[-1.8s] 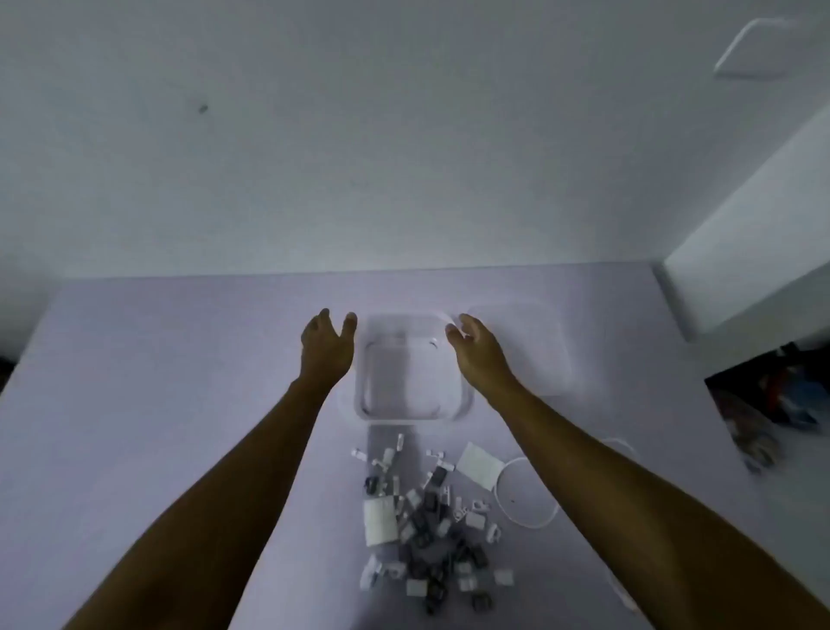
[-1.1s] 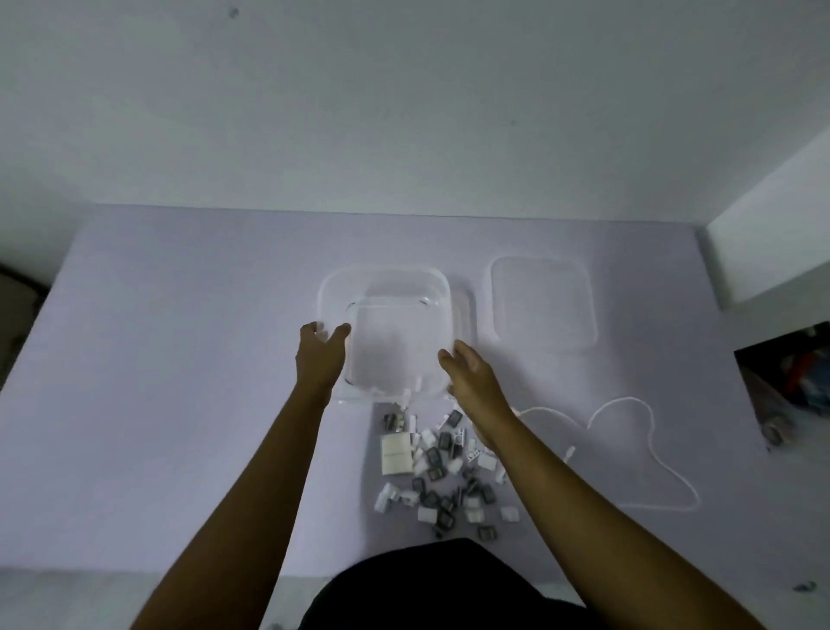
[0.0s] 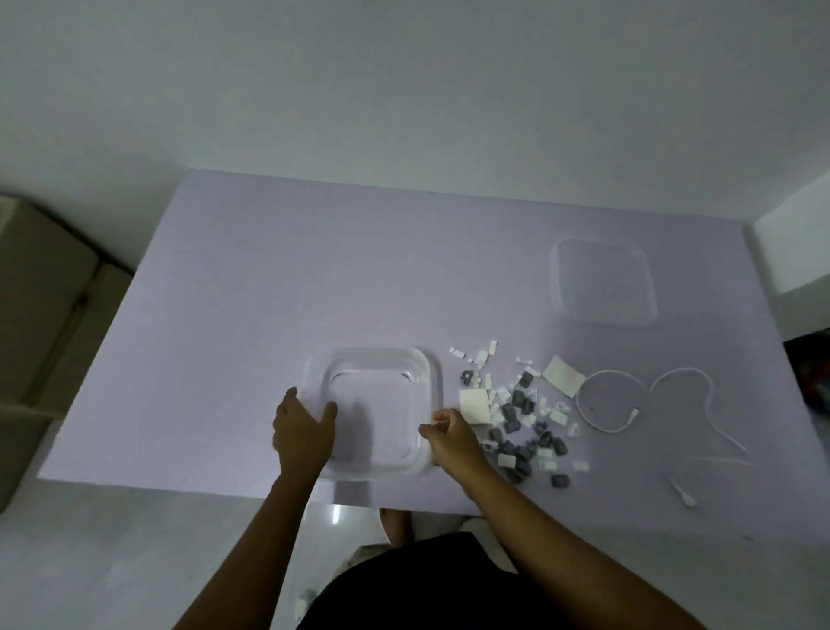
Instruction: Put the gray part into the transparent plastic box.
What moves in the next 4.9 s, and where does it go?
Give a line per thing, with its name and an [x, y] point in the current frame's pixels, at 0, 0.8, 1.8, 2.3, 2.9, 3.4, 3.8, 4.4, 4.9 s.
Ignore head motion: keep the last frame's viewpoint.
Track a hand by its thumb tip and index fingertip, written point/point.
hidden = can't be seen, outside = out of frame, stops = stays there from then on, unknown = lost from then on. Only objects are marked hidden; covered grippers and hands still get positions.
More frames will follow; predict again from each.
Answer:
bunch of gray parts: hidden hidden [561, 394] [521, 394] [573, 392] [538, 410] [556, 390] [590, 444] [566, 449]
bunch of gray parts: hidden hidden hidden hidden [496, 393] [507, 409] [515, 421] [505, 406] hidden
left hand: [335, 406]/[297, 394] [477, 374]/[473, 368] [519, 409]/[504, 400] [508, 400]/[502, 401] [502, 402]/[508, 402] [524, 421]/[522, 406] [518, 428]/[516, 411] [515, 415]/[509, 415] [497, 413]/[494, 412]
right hand: [421, 426]/[431, 419] [544, 382]/[537, 374] [555, 381]/[553, 387] [520, 398]/[517, 383] [576, 386]/[566, 383] [534, 414]/[525, 405] [552, 392]/[553, 394] [588, 418]/[582, 431] [559, 446]/[564, 445]

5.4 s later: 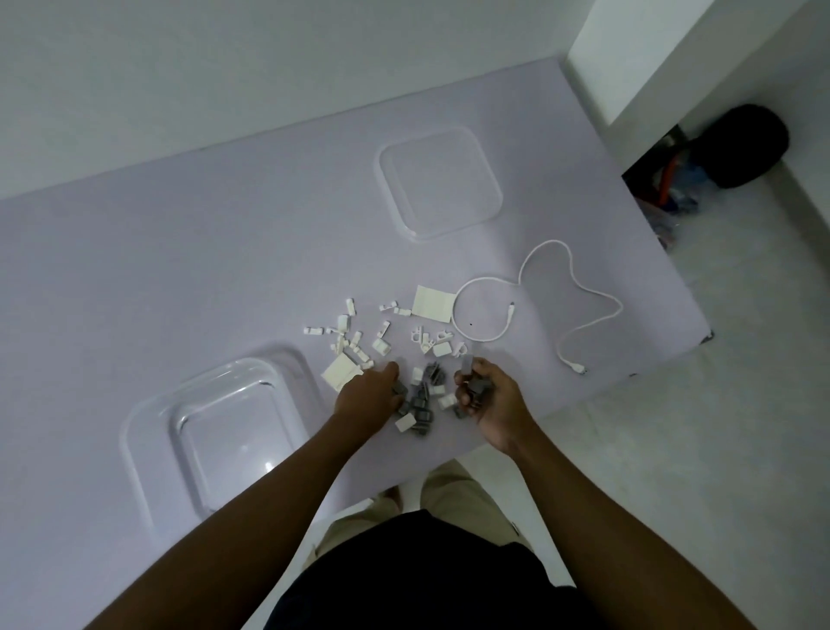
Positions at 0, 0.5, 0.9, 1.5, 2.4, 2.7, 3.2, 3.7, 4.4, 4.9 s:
bunch of gray parts: [477, 388] [474, 366] [442, 374] [476, 378] [475, 413] [467, 409] [351, 383] [247, 420] [231, 480] [219, 498]
bunch of gray parts: hidden hidden [396, 370] [393, 376] [432, 362] [403, 353] hidden hidden [217, 500] hidden
left hand: [402, 393]/[392, 379] [409, 380]/[399, 364] [408, 370]/[394, 366] [393, 376]/[408, 363] [441, 357]/[426, 354] [408, 347]/[388, 354] [237, 466]/[224, 478] [221, 494]/[209, 488] [142, 487]/[166, 467] [151, 482]/[180, 462]
right hand: [473, 366]/[469, 373] [451, 357]/[464, 381] [431, 379]/[444, 374] [478, 362]/[460, 359] [462, 412]/[475, 414] [453, 407]/[467, 401] [329, 391]/[335, 388] [222, 432]/[235, 428] [211, 481]/[228, 483] [241, 502]/[218, 486]

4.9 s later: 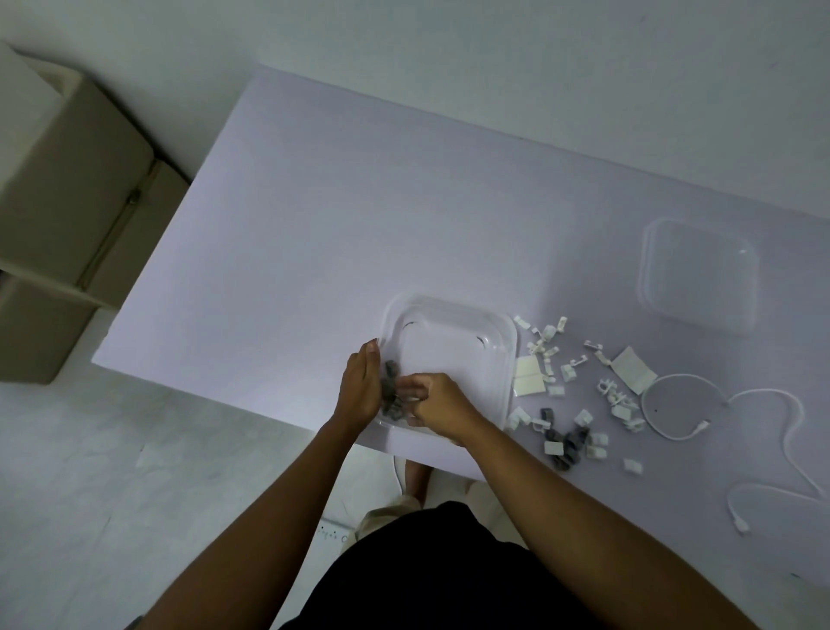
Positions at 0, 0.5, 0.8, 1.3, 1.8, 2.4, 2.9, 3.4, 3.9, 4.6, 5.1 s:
bunch of gray parts: [567, 443] [567, 443] [567, 443] [567, 443] [567, 443] [591, 458] [634, 454] [596, 430] [659, 443] [587, 435] [596, 417]
bunch of gray parts: hidden hidden hidden hidden hidden hidden hidden [573, 432] [562, 405] [558, 395] [487, 385]
left hand: [371, 347]/[385, 348] [372, 347]/[385, 353] [372, 346]/[383, 357] [444, 338]/[437, 317] [550, 429]/[563, 414] [564, 423]/[555, 415] [558, 399]/[560, 399] [576, 432]/[568, 436] [575, 410]/[570, 409] [576, 401]/[574, 400] [501, 385]/[496, 386]
right hand: [411, 410]/[398, 385] [403, 408]/[397, 368] [391, 407]/[398, 360] [488, 379]/[483, 364] [556, 470]/[573, 450] [589, 466]/[597, 448] [638, 435]/[644, 445] [597, 427]/[602, 434] [663, 441]/[660, 434] [587, 441]/[595, 432] [599, 404]/[599, 412]

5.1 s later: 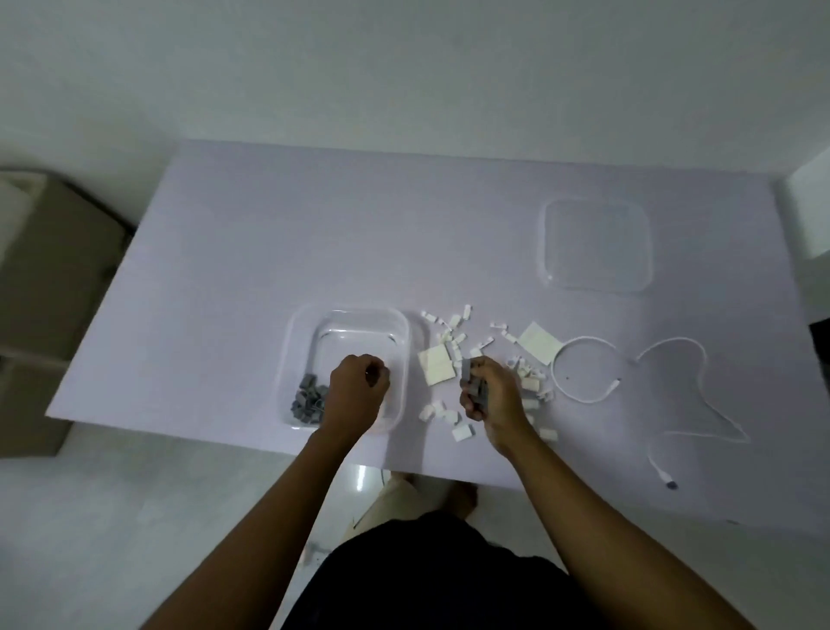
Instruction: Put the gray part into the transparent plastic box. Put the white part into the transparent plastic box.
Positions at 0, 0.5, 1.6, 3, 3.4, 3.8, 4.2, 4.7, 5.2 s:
bunch of gray parts: [473, 386] [361, 379] [309, 392] hidden [311, 393] stops
bunch of gray parts: [372, 374] [315, 397] hidden hidden hidden hidden hidden hidden hidden
bunch of white parts: hidden hidden hidden hidden [450, 419] [493, 408] [515, 390] [503, 382] [558, 392]
bunch of white parts: hidden hidden hidden hidden hidden hidden [461, 392] [457, 379] [460, 363]
left hand: [385, 372]/[383, 373] [303, 400]/[311, 393] [269, 349]/[271, 348] [370, 300]/[366, 287] [443, 379]/[446, 368] [445, 408]/[444, 389] [464, 390]/[456, 393] [458, 389]/[466, 381] [465, 365]/[461, 366]
right hand: [473, 373]/[470, 380] [362, 373]/[351, 378] [322, 375]/[315, 382] [430, 389]/[425, 373] [446, 432]/[448, 408] [485, 409]/[484, 401] [503, 382]/[510, 397] [493, 381]/[498, 383] [564, 367]/[552, 380]

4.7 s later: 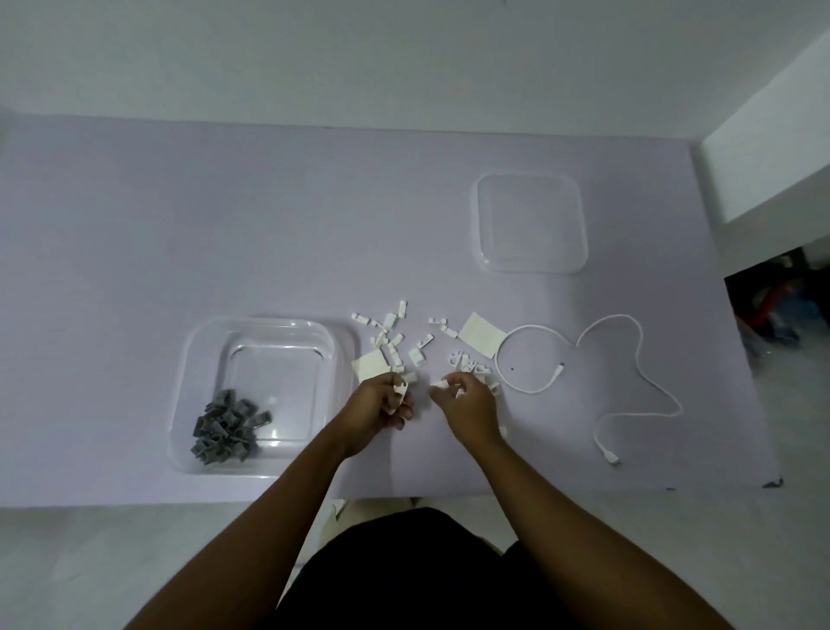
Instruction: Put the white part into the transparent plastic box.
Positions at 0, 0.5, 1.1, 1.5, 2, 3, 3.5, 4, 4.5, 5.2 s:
bunch of white parts: [447, 386] [500, 394] [471, 383] [496, 388] [482, 369] [488, 388] [463, 366] [420, 357] [385, 364] [308, 411]
bunch of white parts: [397, 394] [400, 372] [402, 375] [404, 376] [418, 352] [438, 351] [419, 350] [321, 365] [301, 417] [262, 451]
left hand: [399, 405]/[407, 394] [405, 373]/[400, 375] [422, 375]/[414, 364] [414, 377]/[407, 389] [420, 355]/[412, 344] [448, 352]/[430, 345] [430, 351]/[413, 347] [334, 362]/[318, 362] [318, 423]/[309, 408] [187, 378]/[170, 359]
right hand: [437, 387]/[442, 386] [509, 366]/[498, 382] [467, 388]/[474, 384] [506, 369]/[497, 375] [470, 366]/[481, 363] [487, 346]/[489, 374] [461, 367]/[471, 378] [409, 359]/[411, 372] [350, 367]/[348, 382] [258, 427]/[275, 425]

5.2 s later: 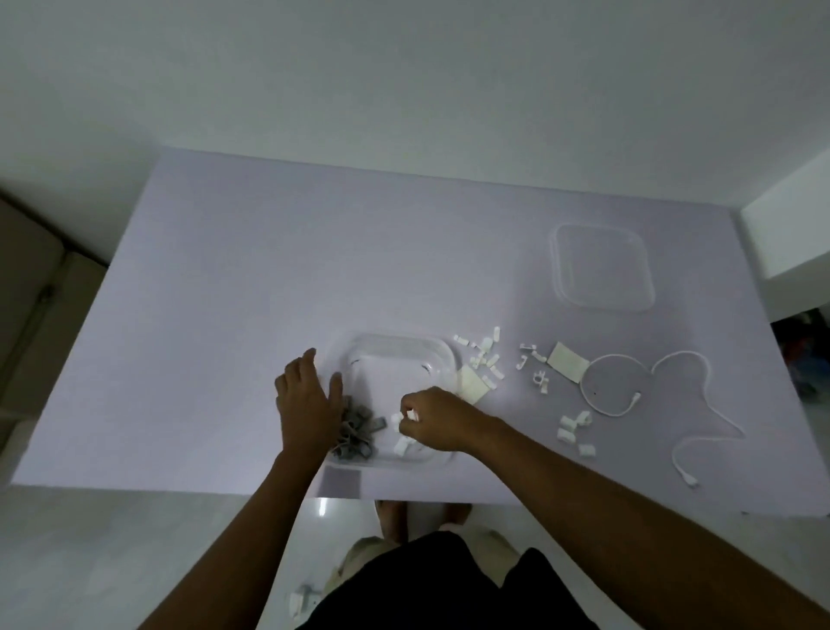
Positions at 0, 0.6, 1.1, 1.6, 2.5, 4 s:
bunch of white parts: [410, 421] [407, 438] [419, 431] stops
bunch of white parts: [576, 433] [576, 433] [576, 433] [577, 430] [580, 426] [600, 434]
bunch of white parts: hidden hidden hidden hidden [539, 368] [568, 397]
left hand: [338, 379]/[319, 362] [323, 389]/[319, 374] [344, 382]/[319, 357] [496, 348]/[487, 337] [541, 372]/[537, 371] [567, 397]/[565, 405]
right hand: [402, 425]/[411, 425] [412, 450]/[413, 442] [424, 429]/[420, 427] [550, 427]/[554, 421] [589, 439]/[591, 419] [601, 431]/[598, 421]

